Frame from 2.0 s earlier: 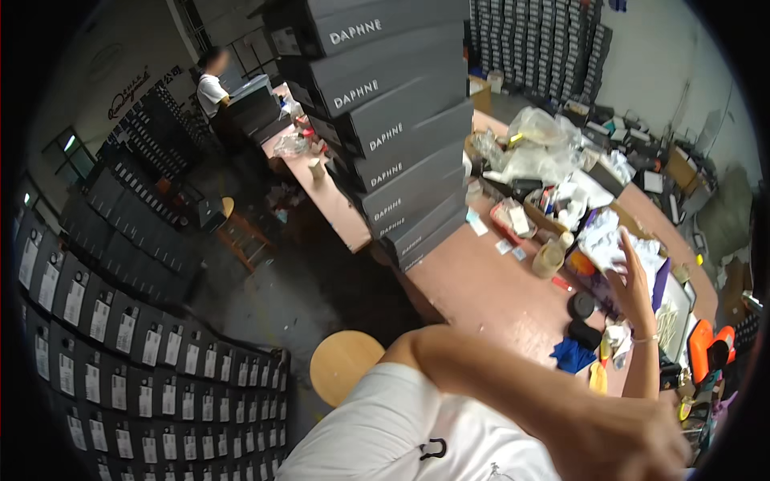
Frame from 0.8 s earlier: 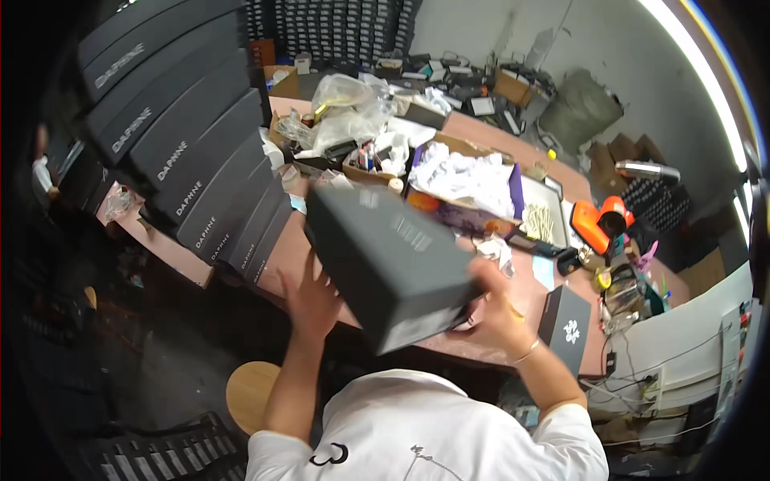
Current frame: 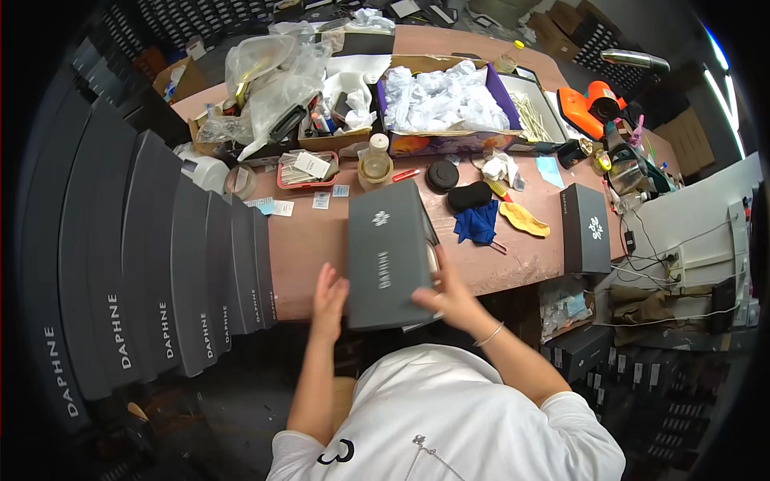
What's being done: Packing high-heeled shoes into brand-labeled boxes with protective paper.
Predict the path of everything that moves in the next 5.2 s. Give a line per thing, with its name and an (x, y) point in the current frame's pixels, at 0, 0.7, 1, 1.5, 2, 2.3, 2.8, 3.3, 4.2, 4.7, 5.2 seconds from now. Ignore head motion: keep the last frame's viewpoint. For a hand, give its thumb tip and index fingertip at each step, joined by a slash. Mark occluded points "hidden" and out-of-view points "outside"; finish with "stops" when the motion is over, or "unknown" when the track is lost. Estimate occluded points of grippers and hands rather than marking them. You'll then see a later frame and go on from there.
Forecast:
gray shoebox base: (399, 259) (410, 247) stops
gray DAPHNE shoebox lid: (386, 255) (324, 264) stops
beige high-heeled shoe: hidden (402, 240) (424, 231) (405, 276) (369, 287) (374, 282) (372, 283) (383, 293) (338, 270) (337, 266) (336, 263)
crumpled white paper wad: hidden (387, 228) (405, 209) (384, 309) (398, 226) stops
white foam toe insert: hidden hidden (418, 235) (415, 244) (412, 252) (410, 256) (378, 281) (374, 271) (331, 261) stops
left hand: (340, 282)/(329, 266) (354, 279)/(342, 259) (397, 226)/(394, 216) (390, 248)/(418, 267) (341, 276)/(382, 279) (344, 272)/(385, 272) (354, 276)/(384, 276) (358, 279)/(386, 279) (340, 310)/(359, 322) (329, 297)/(332, 299) (335, 300)/(334, 301)
right hand: (413, 299)/(425, 256) (425, 260)/(419, 235) (455, 245)/(442, 226) (417, 251)/(411, 229) (403, 248)/(400, 218) (418, 249)/(410, 232) (396, 299)/(386, 282) (376, 286)/(380, 281) (361, 295)/(360, 299) (352, 295)/(356, 298) (354, 292)/(353, 289)

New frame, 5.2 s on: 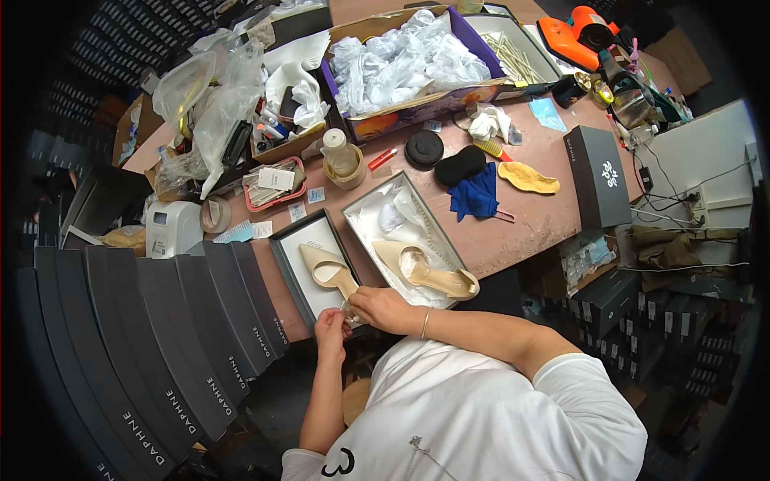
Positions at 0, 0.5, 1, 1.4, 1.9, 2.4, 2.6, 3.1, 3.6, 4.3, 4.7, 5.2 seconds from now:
left hand: (340, 311)/(341, 312) (344, 311)/(344, 311) (308, 288)/(302, 278) (340, 283)/(333, 269) (369, 309)/(362, 306) (368, 313)/(361, 312) (366, 316)/(359, 312) (355, 300)/(357, 299) (351, 302)/(356, 302) (350, 300)/(357, 303) (352, 301)/(357, 303) (347, 302)/(354, 297)
right hand: (354, 306)/(354, 301) (354, 307)/(353, 304) (360, 288)/(356, 288) (363, 285)/(361, 284) (363, 288)/(362, 289) (369, 285)/(366, 290) (374, 272)/(369, 277) (360, 303)/(351, 291) (362, 305)/(356, 294) stops

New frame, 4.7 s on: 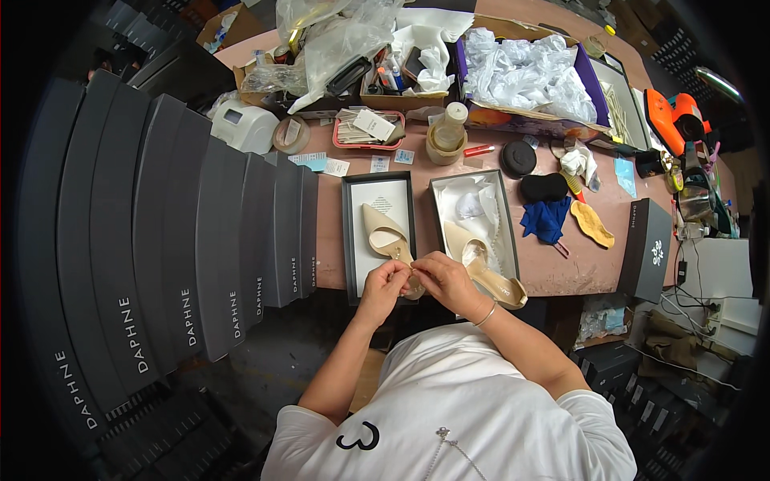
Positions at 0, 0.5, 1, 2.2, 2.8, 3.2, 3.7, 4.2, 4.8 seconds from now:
left hand: (407, 269)/(410, 273) (402, 268)/(409, 266) (399, 275)/(399, 249) (383, 269)/(383, 244) (397, 275)/(396, 250) (395, 276)/(394, 250) (390, 275)/(386, 248) (404, 288)/(402, 279) (392, 278)/(384, 263)
right hand: (419, 275)/(417, 265) (421, 273)/(418, 263) (415, 271)/(410, 274) (423, 270)/(417, 274) (413, 272)/(408, 277) (413, 274)/(409, 279) (414, 279)/(409, 286) (417, 280)/(412, 285) (419, 282)/(413, 278)

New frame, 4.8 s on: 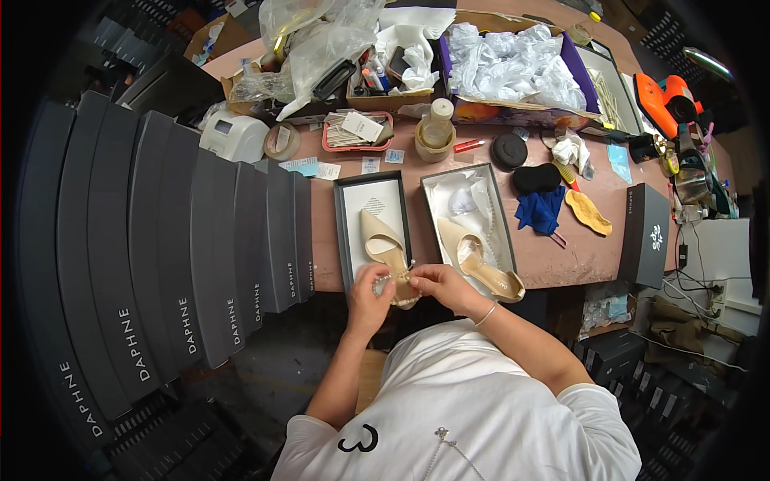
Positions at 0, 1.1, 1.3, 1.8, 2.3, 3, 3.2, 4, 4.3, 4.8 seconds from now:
beige high-heeled shoe: (386, 249) (401, 264) stops
beige high-heeled shoe: (475, 260) (526, 223) (521, 220) (524, 227) stops
white protective paper sheet: (466, 209) (464, 239) (474, 253) (303, 202) (344, 192) stops
pearl ankle strap: hidden (494, 204) (494, 204) (489, 220) (468, 244) (465, 272) (493, 251) (533, 285) (542, 277) (543, 269)
left hand: (389, 278)/(379, 263) (467, 280)/(474, 267) (459, 258)/(464, 247) (306, 216)/(301, 192) (425, 266)/(439, 270) (399, 239)/(411, 230) (450, 245)/(419, 206) (524, 289)/(524, 294) (528, 281)/(528, 283) (534, 274)/(536, 270)
right hand: (415, 280)/(410, 277) (547, 274)/(545, 260) (525, 255)/(527, 240) (485, 265)/(486, 250) (459, 286)/(455, 274) (513, 289)/(510, 285) (520, 286)/(520, 280) (535, 292)/(536, 285) (550, 279)/(555, 264) (540, 278)/(543, 264)

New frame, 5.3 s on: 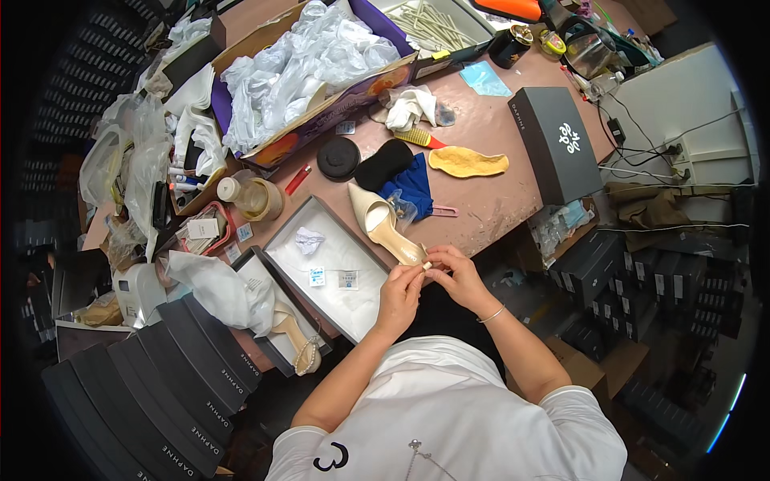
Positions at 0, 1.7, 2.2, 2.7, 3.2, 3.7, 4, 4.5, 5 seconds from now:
pearl ankle strap: (425, 268) (387, 274) (416, 264) (403, 264) (399, 267) (401, 273) stops
left hand: (420, 276)/(424, 266) (350, 277)/(344, 266) (418, 273)/(415, 257) (397, 257)/(403, 250) (391, 260)/(397, 259) (395, 267)/(402, 266) (396, 270)/(403, 270) (384, 272)/(390, 271) (380, 265)/(383, 266)
right hand: (430, 272)/(427, 261) (431, 231)/(428, 230) (422, 231)/(419, 228) (408, 248)/(405, 247) (401, 260)/(400, 253) (400, 270)/(400, 259) (403, 276)/(400, 264) (405, 271)/(402, 258) (405, 268)/(403, 254)

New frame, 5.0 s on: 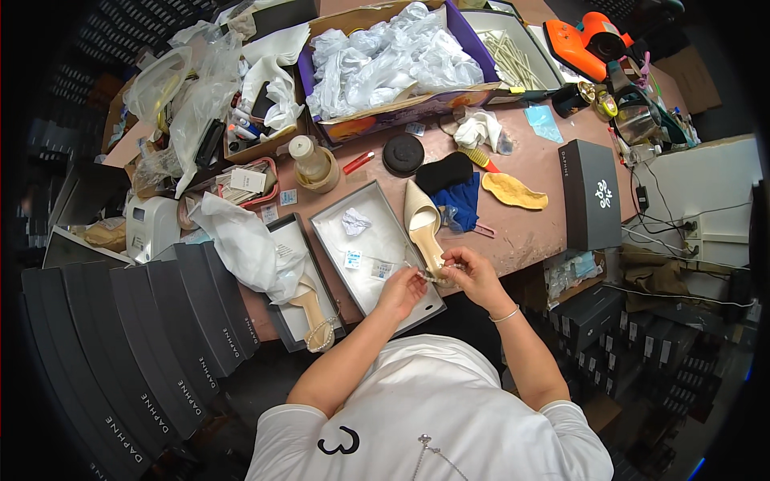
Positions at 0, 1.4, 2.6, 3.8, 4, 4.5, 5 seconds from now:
beige high-heeled shoe: (425, 227) (426, 227) (301, 315) (325, 311) (338, 293) (372, 310) (364, 318)
pearl ankle strap: (434, 277) (433, 282) (332, 362) (362, 358) (359, 348) (398, 357) (407, 345)
white foam toe insert: hidden hidden (382, 307) (362, 315) (389, 301) (364, 294) (345, 296)
left hand: (414, 264)/(416, 266) (426, 269)/(438, 266) (293, 313)/(315, 313) (317, 308)/(327, 296) (322, 294)/(326, 279) (357, 299)/(373, 290) (339, 306)/(364, 302)
right hand: (444, 271)/(444, 258) (439, 273)/(438, 265) (382, 314)/(380, 286) (366, 311)/(361, 294) (399, 319)/(389, 276) (382, 310)/(371, 293) (351, 293)/(333, 245)

